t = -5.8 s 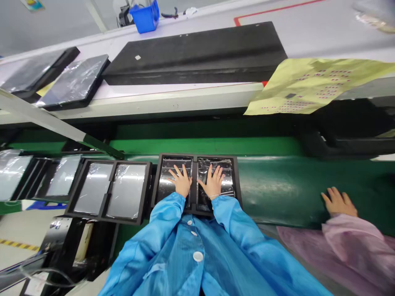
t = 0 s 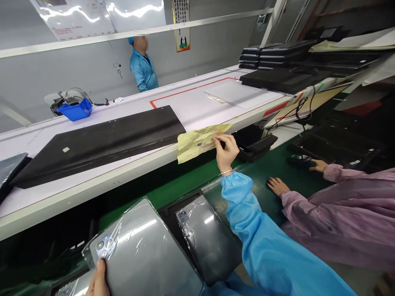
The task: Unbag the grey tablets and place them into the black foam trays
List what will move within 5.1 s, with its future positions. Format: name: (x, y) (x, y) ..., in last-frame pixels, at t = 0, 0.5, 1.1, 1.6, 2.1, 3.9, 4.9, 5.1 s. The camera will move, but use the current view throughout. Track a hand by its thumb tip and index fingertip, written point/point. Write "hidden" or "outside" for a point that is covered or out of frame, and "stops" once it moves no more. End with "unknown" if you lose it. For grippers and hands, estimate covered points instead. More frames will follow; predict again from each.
grey tablet in clear bag: hidden hidden (184, 271) (184, 279) (183, 283) (79, 157) stops
grey tablet in clear bag: (207, 238) (207, 238) (207, 238) (207, 238) (207, 238) (207, 238) (207, 242) (200, 251)
right hand: (215, 137)/(214, 138) (215, 137)/(214, 138) (146, 242)/(146, 247) (138, 250)/(136, 258) (138, 253)/(139, 263) (205, 257)/(196, 250) (212, 233)/(224, 226) (218, 243)/(230, 234)

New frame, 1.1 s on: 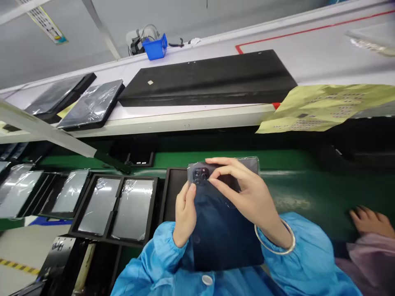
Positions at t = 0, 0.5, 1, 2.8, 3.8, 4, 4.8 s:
grey tablet in clear bag: (223, 218) (222, 222) (222, 224) (162, 86) stops
grey tablet in clear bag: (250, 164) (250, 164) (250, 164) (250, 164) (246, 211) (251, 214) (257, 228)
left hand: (193, 181)/(196, 179) (192, 191)/(194, 186) (193, 194)/(198, 188) unknown
right hand: (213, 180)/(213, 183) (203, 182)/(202, 186) (202, 184)/(204, 190) (250, 221)/(236, 212) (261, 209)/(274, 212) (277, 220)/(293, 223) (283, 239)/(295, 240)

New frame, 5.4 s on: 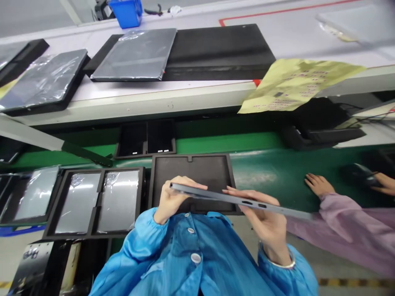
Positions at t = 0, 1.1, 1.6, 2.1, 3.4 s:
grey tablet in clear bag: (231, 200) (232, 229) (209, 230) (195, 203) (236, 223)
left hand: (194, 193)/(199, 189) (186, 201)/(178, 183) (177, 218)/(140, 185) (202, 223)/(202, 222) (185, 207)/(182, 202)
right hand: (241, 205)/(251, 196) (259, 237)/(251, 219) unknown

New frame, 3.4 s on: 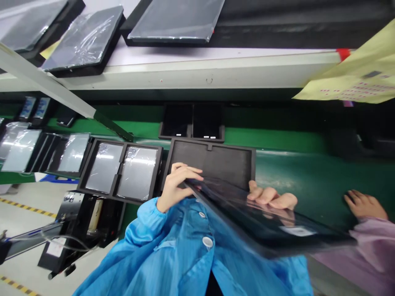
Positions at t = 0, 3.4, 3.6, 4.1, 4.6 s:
grey tablet in clear bag: (262, 218) (234, 179) (275, 174) (258, 169) outside
left hand: (205, 191)/(202, 185) (215, 173)/(207, 158) (227, 170)/(217, 154) (225, 168)/(218, 153) (172, 171)/(166, 165)
right hand: (280, 199)/(264, 207) (326, 193)/(307, 172) (263, 171)/(257, 164) (248, 173)/(254, 168) (248, 186)/(250, 185)

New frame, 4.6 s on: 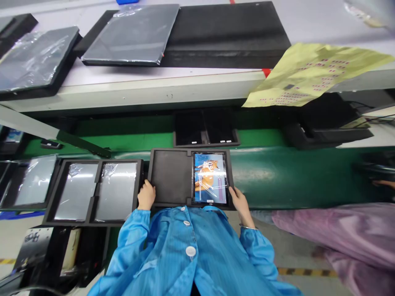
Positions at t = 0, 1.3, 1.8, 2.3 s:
black foam tray: (190, 178) (269, 180) (286, 181) (304, 184)
black foam tray: (206, 129) hidden (221, 132) (193, 175)
right hand: (228, 187)/(230, 185) (254, 189)/(252, 186) (228, 171)/(226, 170) (251, 174)/(244, 171)

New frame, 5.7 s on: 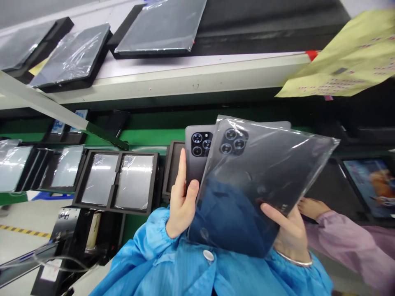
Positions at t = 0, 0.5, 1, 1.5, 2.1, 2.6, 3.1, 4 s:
grey tablet with one screen label: (204, 169) (199, 167) (205, 177) (204, 174) hidden hidden (247, 215) (248, 213)
bagged grey tablet with two screen labels: (256, 185) (253, 191) (252, 195) (253, 195) (252, 195) (250, 189) (249, 234) (250, 231)
left hand: (194, 179)/(182, 152) (198, 183)/(189, 154) (199, 181)/(205, 182) (206, 186)/(212, 189) (207, 187)/(214, 189) (212, 185)/(195, 163) (189, 195)/(199, 185) (196, 198)/(205, 190)
right hand: (254, 201)/(263, 193) (252, 205)/(271, 181) (249, 207)/(274, 185) (251, 209)/(273, 191) (249, 210)/(269, 198) (243, 204)/(255, 197) (249, 206)/(244, 199) (246, 205)/(244, 201)

